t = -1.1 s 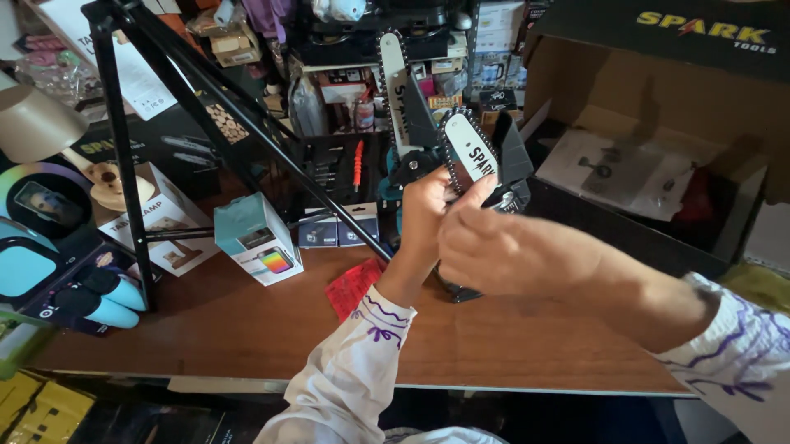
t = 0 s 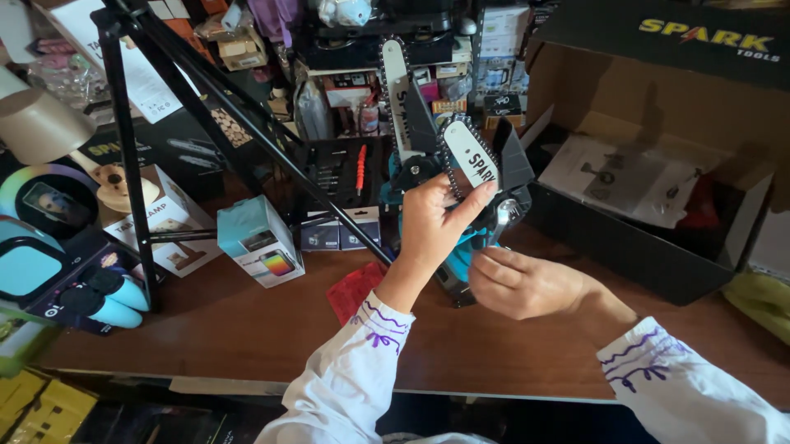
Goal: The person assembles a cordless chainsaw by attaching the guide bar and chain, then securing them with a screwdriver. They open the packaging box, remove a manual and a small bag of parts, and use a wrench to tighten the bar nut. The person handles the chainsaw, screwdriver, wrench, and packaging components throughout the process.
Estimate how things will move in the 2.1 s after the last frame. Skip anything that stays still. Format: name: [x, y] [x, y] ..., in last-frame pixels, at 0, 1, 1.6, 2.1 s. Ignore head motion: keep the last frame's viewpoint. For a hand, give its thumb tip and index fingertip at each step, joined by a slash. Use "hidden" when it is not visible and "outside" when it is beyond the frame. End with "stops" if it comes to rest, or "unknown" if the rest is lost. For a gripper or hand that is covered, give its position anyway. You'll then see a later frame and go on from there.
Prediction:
small metal wrench: [496, 237] [535, 204] [534, 197] [536, 194]
right hand: [474, 290]/[475, 281] [555, 211]/[553, 207] [557, 207]/[554, 204] [559, 199]/[558, 196]

